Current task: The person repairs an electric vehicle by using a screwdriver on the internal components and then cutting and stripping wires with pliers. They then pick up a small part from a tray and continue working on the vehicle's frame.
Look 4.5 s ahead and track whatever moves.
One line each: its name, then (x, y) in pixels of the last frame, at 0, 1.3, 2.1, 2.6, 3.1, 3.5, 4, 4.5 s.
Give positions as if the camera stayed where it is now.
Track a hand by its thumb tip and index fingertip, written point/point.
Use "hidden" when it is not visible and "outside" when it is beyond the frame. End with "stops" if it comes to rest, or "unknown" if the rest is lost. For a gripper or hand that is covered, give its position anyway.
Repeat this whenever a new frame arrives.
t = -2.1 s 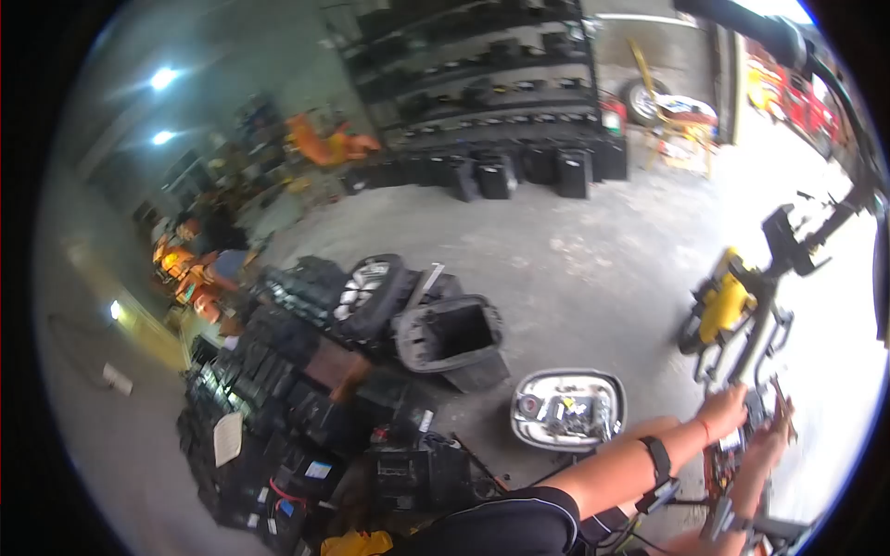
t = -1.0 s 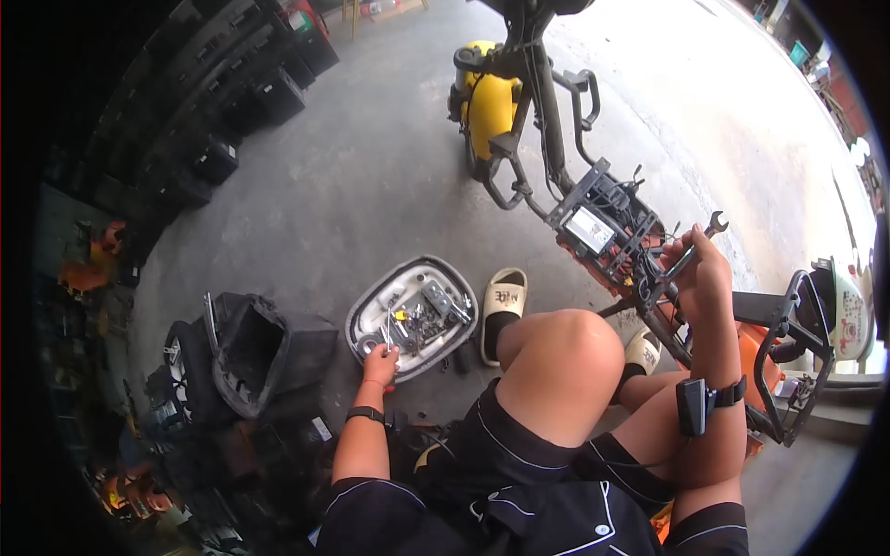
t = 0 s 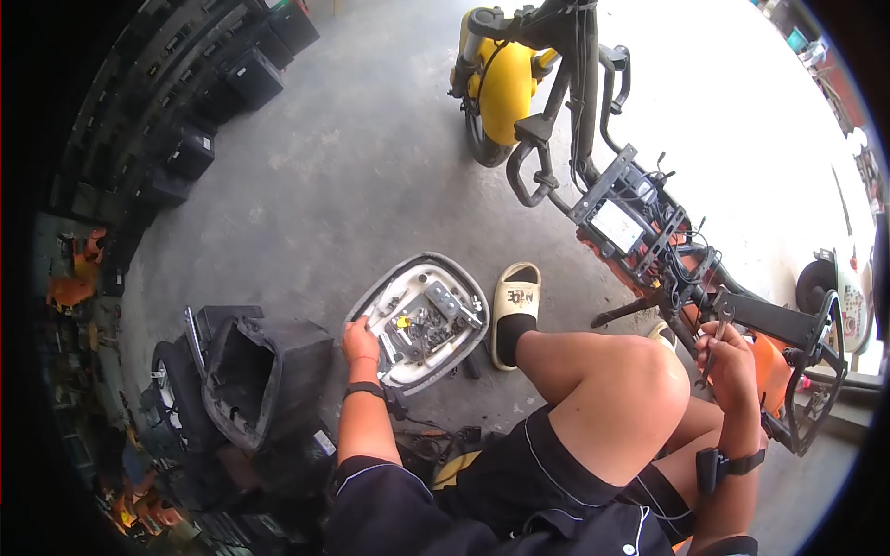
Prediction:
open-end metal wrench: (716, 338) (717, 330) (715, 325) stops
left hand: (366, 328)/(367, 318) (399, 295)/(394, 308) (393, 301)/(394, 307) (414, 311)/(405, 310) (395, 297)/(391, 301) (423, 313)/(420, 313) (430, 324)/(426, 323) (428, 314)/(423, 311)
right hand: (712, 341)/(705, 327) (714, 323)/(709, 312) (716, 322)/(710, 310) unknown

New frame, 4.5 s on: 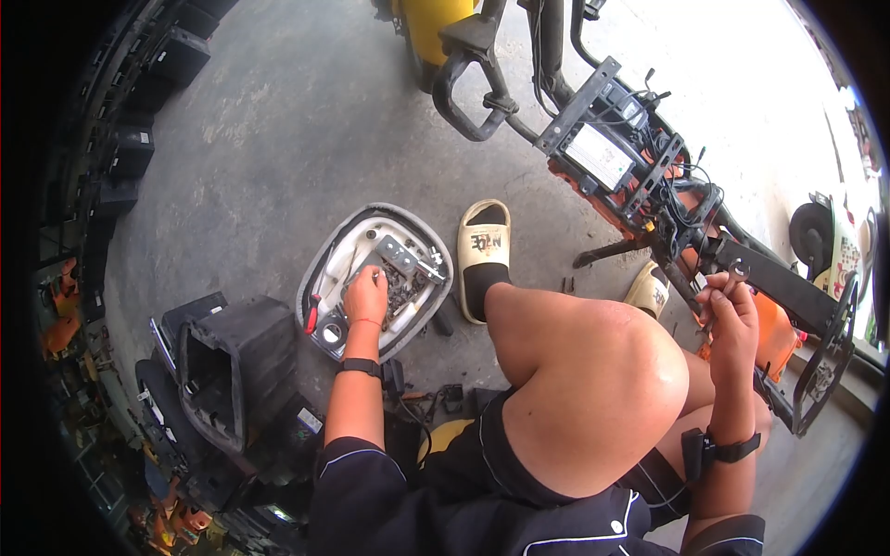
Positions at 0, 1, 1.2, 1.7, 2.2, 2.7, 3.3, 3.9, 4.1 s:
open-end metal wrench: (725, 292) (723, 291) (726, 291) (735, 294) (737, 306) (739, 318) (737, 321) (750, 279) (741, 268)
small metal screw: (377, 275) (373, 269) (353, 268) (377, 251) hidden hidden hidden hidden hidden
left hand: (383, 276)/(378, 272) (378, 265)/(374, 264) (362, 263)/(357, 264) (373, 259)/(373, 252) (392, 247)/(398, 240) (500, 197)/(493, 189) (506, 197)/(501, 190) (481, 103)/(474, 112) unknown

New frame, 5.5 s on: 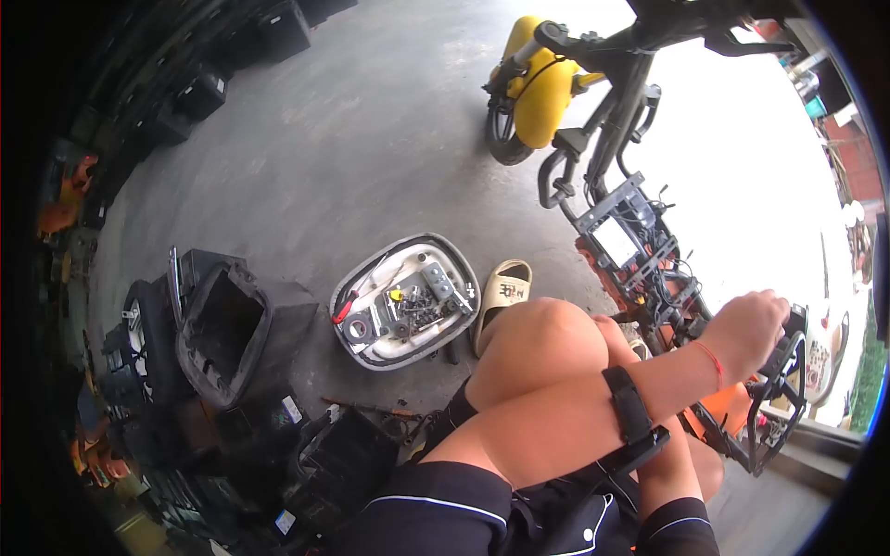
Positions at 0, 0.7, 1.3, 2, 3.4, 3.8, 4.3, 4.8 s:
red-handled screwdriver: (350, 300) (350, 300) (350, 300) (350, 300) (358, 261) (753, 335) (776, 354) (772, 277)
open-end metal wrench: hidden (451, 273) (410, 267) stops
small metal screw: hidden hidden hidden hidden hidden (763, 307) (793, 335) hidden
left hand: (777, 333)/(772, 326) (752, 326)/(755, 321) (746, 300)/(745, 300) (736, 326)/(735, 320) (350, 279)/(343, 272) (713, 336)/(725, 311) (749, 345)/(754, 323) (750, 266)/(743, 261)
right hand: (579, 318)/(576, 323) (471, 264)/(468, 272) (601, 258)/(593, 268) (751, 340)/(736, 331) (706, 339)/(699, 327) (770, 317)/(757, 308) (799, 341)/(795, 329) (757, 306)/(751, 290)

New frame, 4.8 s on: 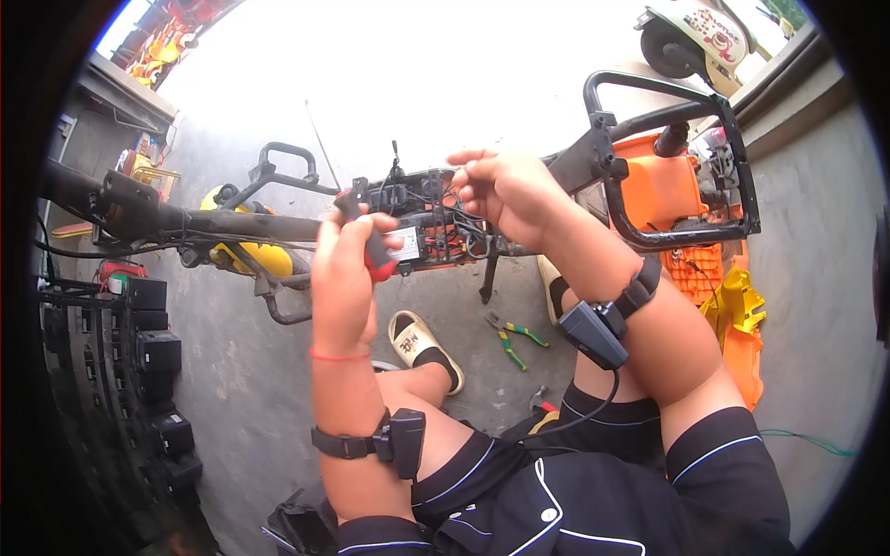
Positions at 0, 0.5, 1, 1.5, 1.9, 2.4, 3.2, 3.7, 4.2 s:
red-handled screwdriver: (353, 217) (448, 162) (412, 207) (388, 239) (380, 230) (371, 239) stops
left hand: (362, 215)/(371, 205) (427, 163)/(452, 150) (430, 204)/(424, 198) (515, 242)/(508, 239) (510, 234)/(519, 230) (383, 275)/(390, 266) (381, 425)/(375, 421) (386, 427)/(380, 428) (388, 431)/(383, 431)
right hand: (471, 172)/(453, 166) (430, 170)/(457, 162) (440, 188)/(456, 175) (402, 243)/(401, 243) (381, 247)/(397, 229) (436, 363)/(446, 367) (408, 392)/(413, 390) (360, 392)/(368, 380) (364, 402)/(355, 398)

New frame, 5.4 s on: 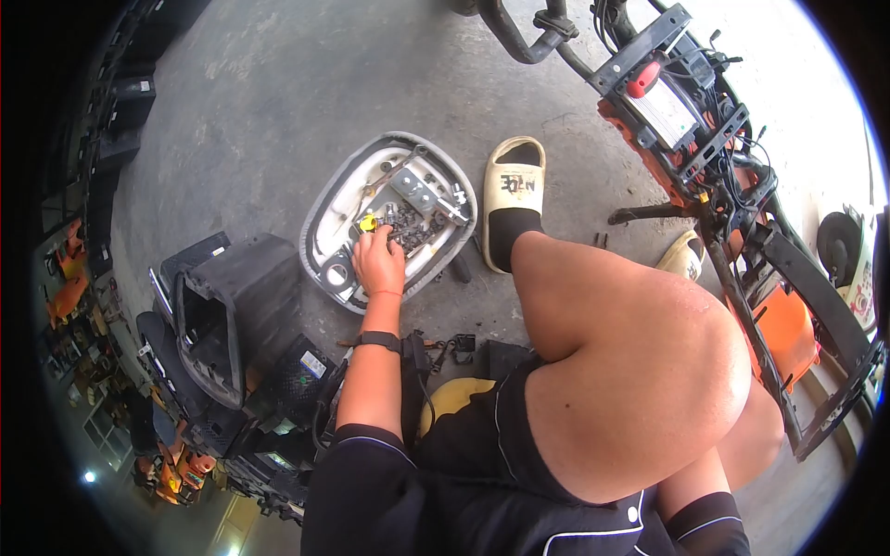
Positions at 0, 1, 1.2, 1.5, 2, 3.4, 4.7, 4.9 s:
small dark bolt: hidden (391, 244) (392, 239) (393, 234) (353, 241) (848, 300) hidden hidden
left hand: (394, 244)/(389, 233) (399, 237)/(392, 235) (400, 232)/(392, 232) (401, 230)/(392, 234) (326, 230)/(338, 227) (847, 319)/(841, 302) (868, 268)/(862, 263) (869, 266)/(860, 261)
right hand: (588, 337)/(583, 312) (601, 338)/(599, 309) (602, 335)/(596, 307) (608, 349)/(601, 316) (673, 250)/(667, 236) (858, 289)/(846, 302) (733, 94)/(739, 104) (727, 101)/(728, 108)

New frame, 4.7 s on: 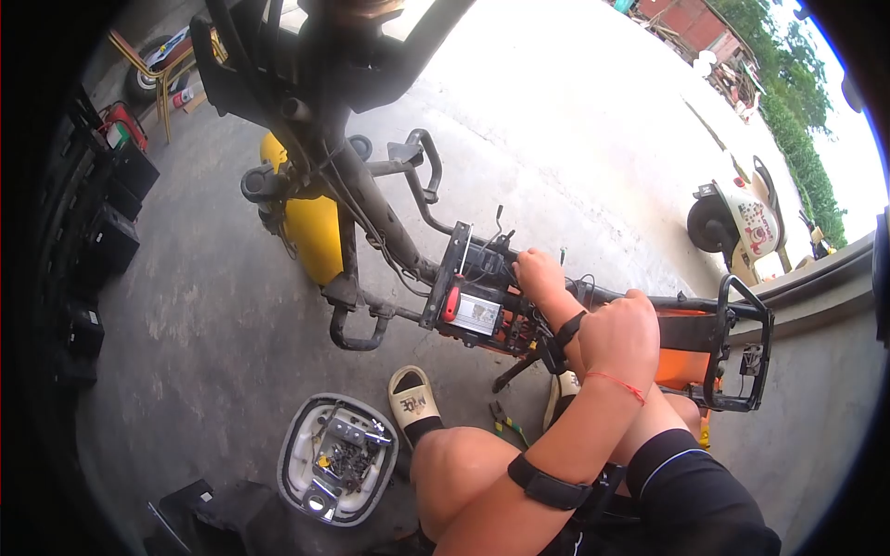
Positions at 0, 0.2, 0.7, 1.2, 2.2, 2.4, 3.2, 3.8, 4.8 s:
green and yellow pliers: (503, 423) (503, 423) (503, 423) (503, 423) (503, 423) (503, 423) (496, 428) (512, 455) (557, 282)
left hand: (631, 313)/(626, 314) (629, 313)/(623, 315) (620, 311)/(614, 312) (617, 309)/(608, 302) (537, 360)/(536, 362) (595, 359)/(591, 360) (511, 339)/(490, 333) (593, 359)/(576, 353) (517, 277)/(508, 267)
right hand: (516, 263)/(524, 264) (515, 269)/(520, 271) (517, 271)/(522, 273) (512, 269)/(524, 264) (444, 428)/(457, 413) (588, 374)/(609, 365) (500, 447)/(519, 432) (506, 443)/(503, 445) (571, 304)/(585, 273)

